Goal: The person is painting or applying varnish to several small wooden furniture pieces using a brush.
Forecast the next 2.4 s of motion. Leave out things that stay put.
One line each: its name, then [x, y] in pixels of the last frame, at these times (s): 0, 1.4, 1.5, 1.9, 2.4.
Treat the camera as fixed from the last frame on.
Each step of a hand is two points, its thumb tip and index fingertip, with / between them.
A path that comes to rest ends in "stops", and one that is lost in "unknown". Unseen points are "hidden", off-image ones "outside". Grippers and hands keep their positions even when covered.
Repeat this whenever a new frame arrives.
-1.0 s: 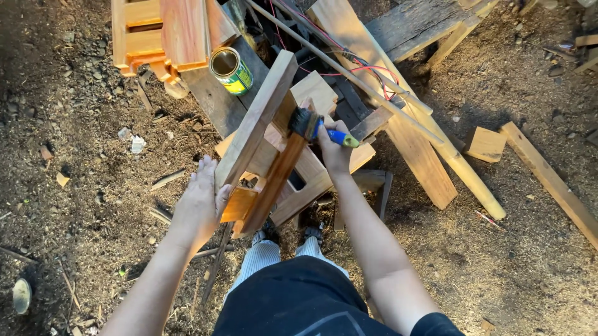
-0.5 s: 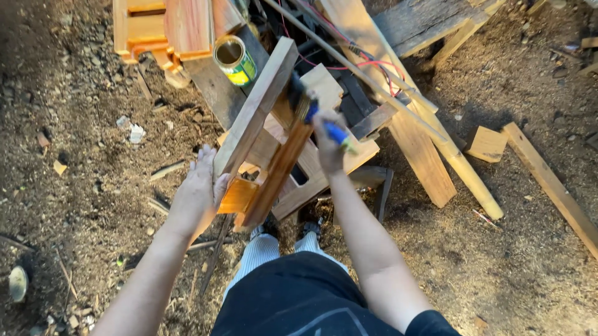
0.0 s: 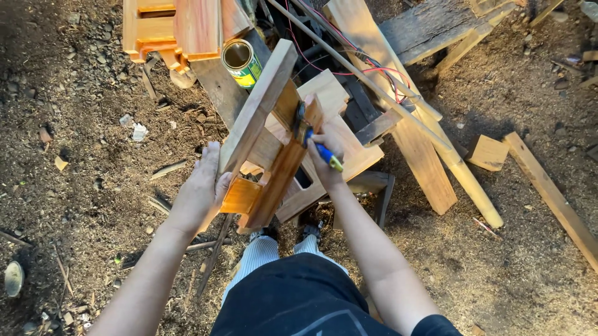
blue-handled paintbrush: [315, 141] [288, 157] [277, 190] [338, 137] [345, 168]
partly varnished slatted wooden frame: [264, 145] [254, 141] [257, 140] [251, 142] [238, 151]
left hand: [229, 174]/[213, 142] [226, 171]/[209, 144] [225, 169]/[207, 143] [229, 180]/[199, 142] [211, 193]/[183, 157]
right hand: [310, 139]/[313, 140] [294, 157]/[298, 158] [285, 185]/[290, 185] [342, 139]/[345, 140] [350, 168]/[352, 170]

